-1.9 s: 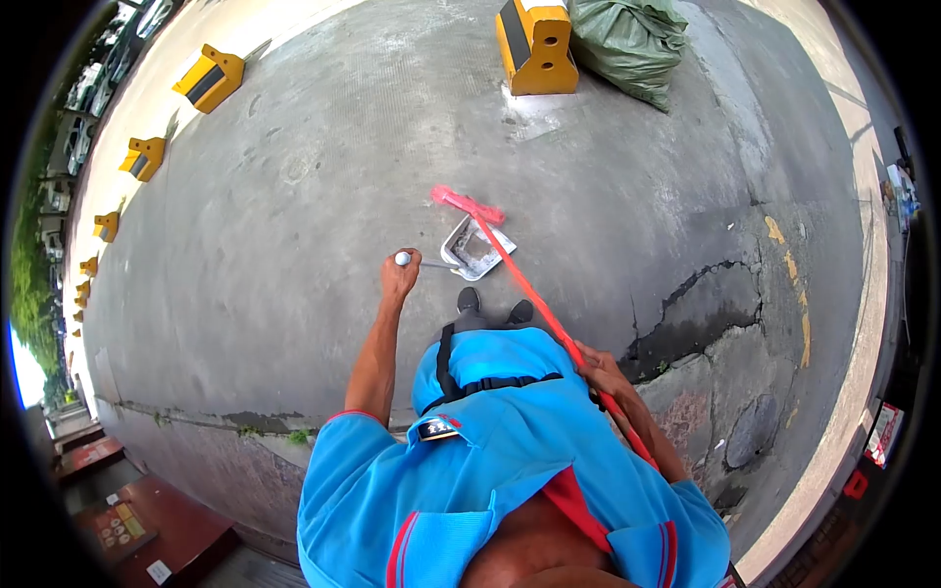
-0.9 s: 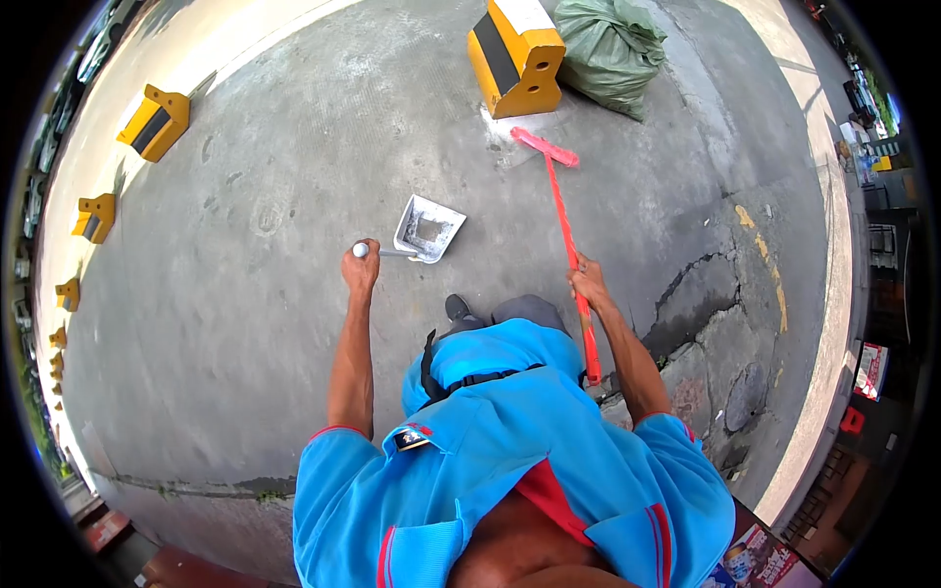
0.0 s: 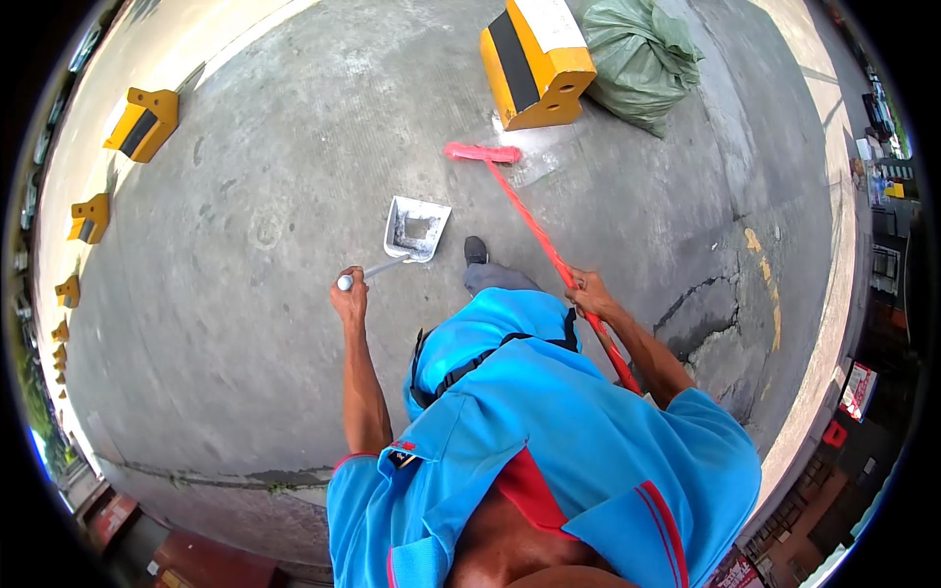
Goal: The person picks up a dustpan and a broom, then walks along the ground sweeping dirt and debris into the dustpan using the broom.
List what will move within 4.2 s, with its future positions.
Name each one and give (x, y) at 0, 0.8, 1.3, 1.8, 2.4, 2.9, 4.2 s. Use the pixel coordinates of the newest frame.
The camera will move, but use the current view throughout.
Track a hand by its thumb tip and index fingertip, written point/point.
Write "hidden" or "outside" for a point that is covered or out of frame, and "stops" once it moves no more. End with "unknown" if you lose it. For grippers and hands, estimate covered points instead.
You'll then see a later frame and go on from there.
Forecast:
white long-handled dustpan: (416, 229) (409, 214) stops
red broom with pink bristles: (537, 232) (511, 175) (490, 232) (477, 211) (510, 186) (486, 250) (584, 221)
right hand: (569, 291)/(563, 262) (526, 210)/(527, 188) (553, 272)/(543, 251) (528, 256)/(519, 230) (545, 237)/(540, 209) (552, 286)/(535, 263) (590, 263)/(591, 239)

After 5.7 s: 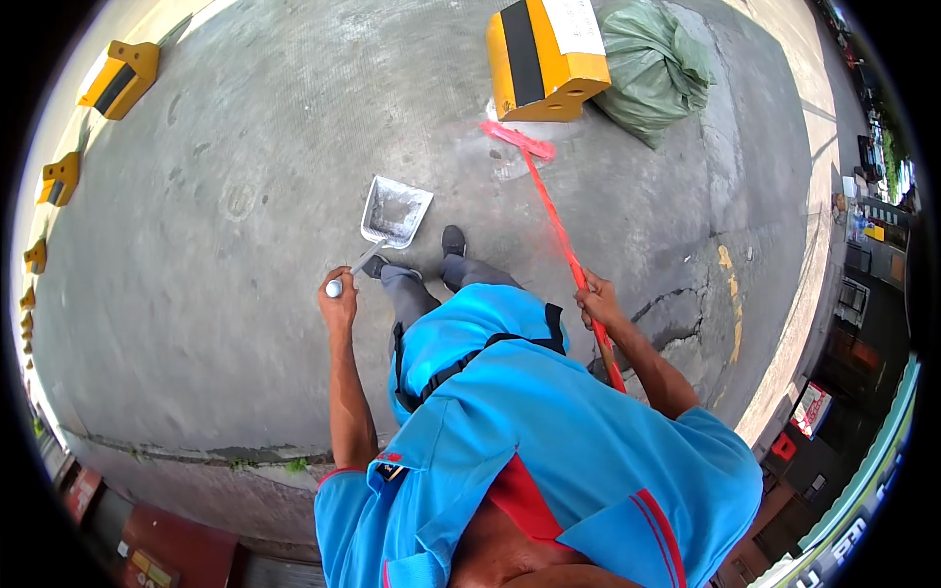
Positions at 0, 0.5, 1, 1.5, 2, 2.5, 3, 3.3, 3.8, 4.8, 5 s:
red broom with pink bristles: (557, 228) (570, 227) (543, 232) (523, 215) (520, 223) (525, 220) (552, 227) (545, 236) (527, 225) (489, 246) (493, 262)
right hand: (577, 297)/(576, 266) (568, 258)/(568, 248) (553, 281)/(554, 252) (550, 269)/(547, 238) (542, 281)/(546, 255) (547, 273)/(547, 244) (568, 286)/(568, 255) (569, 293)/(567, 261) (544, 279)/(541, 251) (526, 284)/(518, 255) (547, 303)/(532, 274)

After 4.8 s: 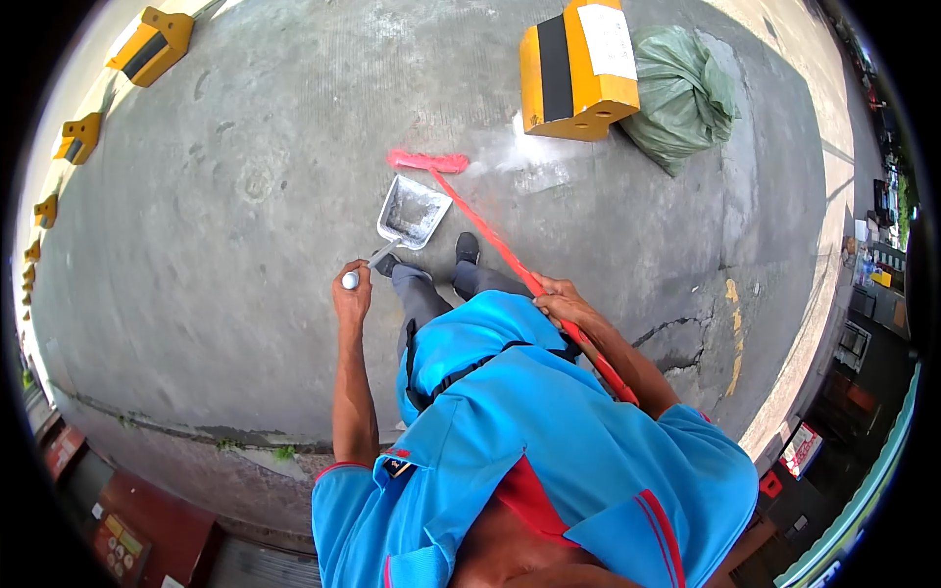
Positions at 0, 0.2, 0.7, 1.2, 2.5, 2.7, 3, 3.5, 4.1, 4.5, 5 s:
white long-handled dustpan: (413, 212) (409, 219) (410, 212) (411, 212) (402, 218) (401, 227) (404, 220) (400, 233) (378, 262) (351, 285) (335, 296)
red broom with pink bristles: (507, 256) (510, 272) (531, 242) (513, 257) (511, 261) (514, 285) (510, 232) (527, 284) (503, 253) (461, 321) (430, 255)
left hand: (363, 266)/(366, 264) (362, 267)/(364, 264) (364, 266)/(365, 263) (365, 267)/(367, 265) (366, 266)/(367, 265) (365, 267)/(366, 266) (367, 268)/(366, 266) (366, 270)/(365, 269) (344, 313)/(343, 309) (339, 315)/(336, 312) (348, 318)/(346, 315)
right hand: (539, 297)/(534, 268) (558, 318)/(547, 288) (550, 283)/(550, 252) (561, 323)/(555, 291) (542, 305)/(534, 272) (557, 327)/(545, 295) (537, 278)/(527, 245) (576, 328)/(557, 300) (523, 295)/(518, 265) (518, 378)/(503, 344) (481, 307)/(474, 278)

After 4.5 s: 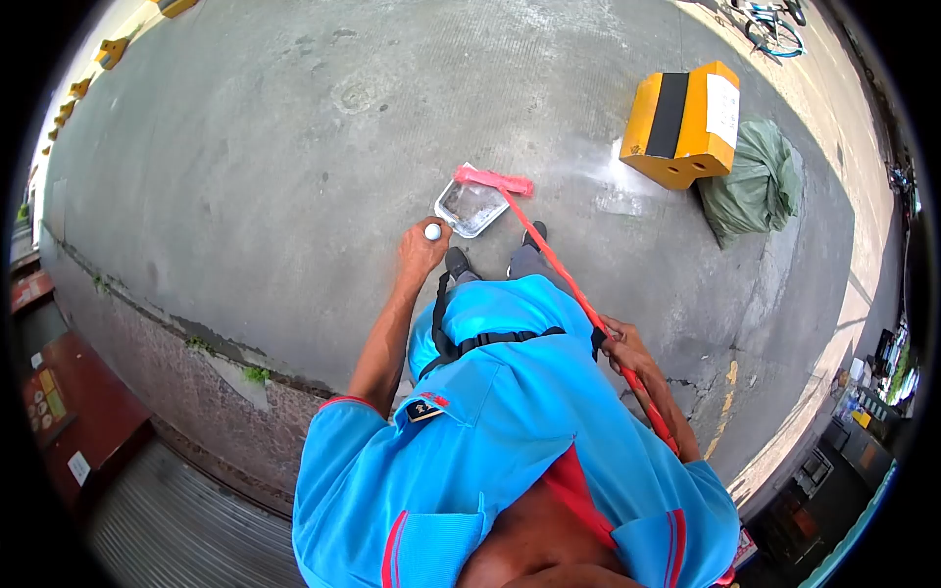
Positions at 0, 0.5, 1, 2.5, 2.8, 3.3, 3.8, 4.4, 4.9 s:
white long-handled dustpan: (470, 204) (447, 209) (448, 207) (453, 215) (391, 229) (304, 272) (289, 296) (265, 315) (213, 324)
red broom with pink bristles: (566, 278) (541, 215) (549, 226) (519, 236) (493, 209) (419, 189) (325, 178) (243, 192) (191, 228)
left hand: (445, 228)/(439, 226) (453, 235)/(447, 233) (458, 237)/(451, 233) (420, 236)/(416, 235) (369, 256)/(368, 254) (306, 304)/(309, 305) (289, 340)/(296, 341) (279, 369)/(290, 370) (224, 372)/(232, 371)
right hand: (604, 347)/(594, 313) (570, 279)/(571, 252) (579, 311)/(581, 279) (561, 332)/(559, 301) (544, 300)/(542, 267) (494, 251)/(497, 220) (399, 181)/(394, 163) (280, 159)/(272, 159) (211, 203)/(213, 201)

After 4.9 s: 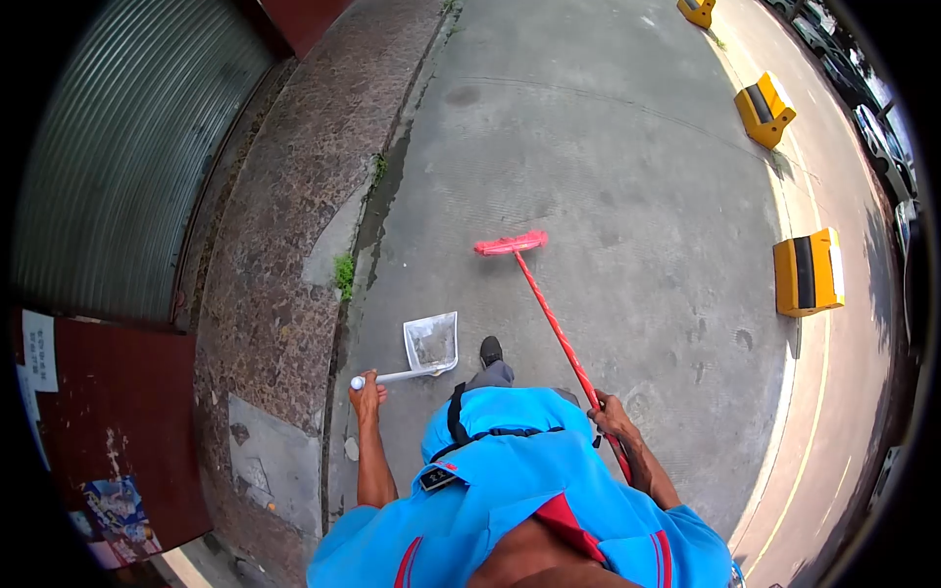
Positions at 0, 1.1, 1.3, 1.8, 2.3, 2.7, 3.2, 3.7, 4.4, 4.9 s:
white long-handled dustpan: (431, 343) (431, 187) (430, 166) (429, 105) (436, 63) (445, 43) (451, 33) (450, 32) (429, 20) (427, 23)
red broom with pink bristles: (562, 338) (519, 174) (515, 165) (518, 88) (519, 58) (522, 27) (501, 21) (491, 5) outside (463, 3)
left hand: (373, 368)/(373, 370) (377, 210)/(378, 218) (381, 186)/(381, 193) (391, 117)/(391, 122) (406, 66)/(405, 73) (416, 47)/(417, 52) (422, 38)/(422, 42) (417, 40)/(417, 45) (409, 27)/(410, 31) (422, 30)/(422, 33)
right hand: (592, 412)/(590, 393) (561, 200)/(556, 199) (566, 182)/(556, 183) (535, 104)/(537, 106) (528, 69)/(531, 74) (525, 37)/(527, 40) (528, 15)/(524, 24) (502, 8)/(502, 12) (484, 0)/(485, 2) outside

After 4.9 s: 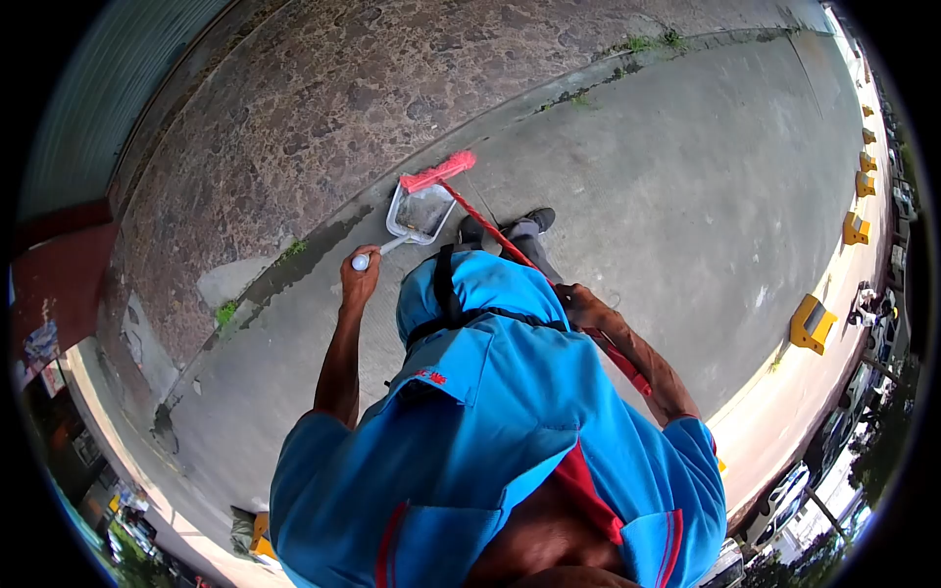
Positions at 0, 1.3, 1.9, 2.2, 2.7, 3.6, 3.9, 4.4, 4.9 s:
red broom with pink bristles: (507, 244) (540, 220) (528, 212) (502, 246) (526, 232) (528, 248) (551, 238) (490, 253) (547, 239)
left hand: (376, 254)/(376, 250) (375, 266)/(375, 261) (365, 283)/(366, 279) (363, 281)/(364, 276) (364, 274)/(365, 271) stops
right hand: (561, 309)/(554, 294) (578, 290)/(573, 275) (579, 286)/(569, 265) (571, 306)/(564, 289) (577, 298)/(573, 276) (588, 311)/(578, 295) (610, 306)/(594, 279) (569, 311)/(556, 298) (588, 303)/(580, 283)

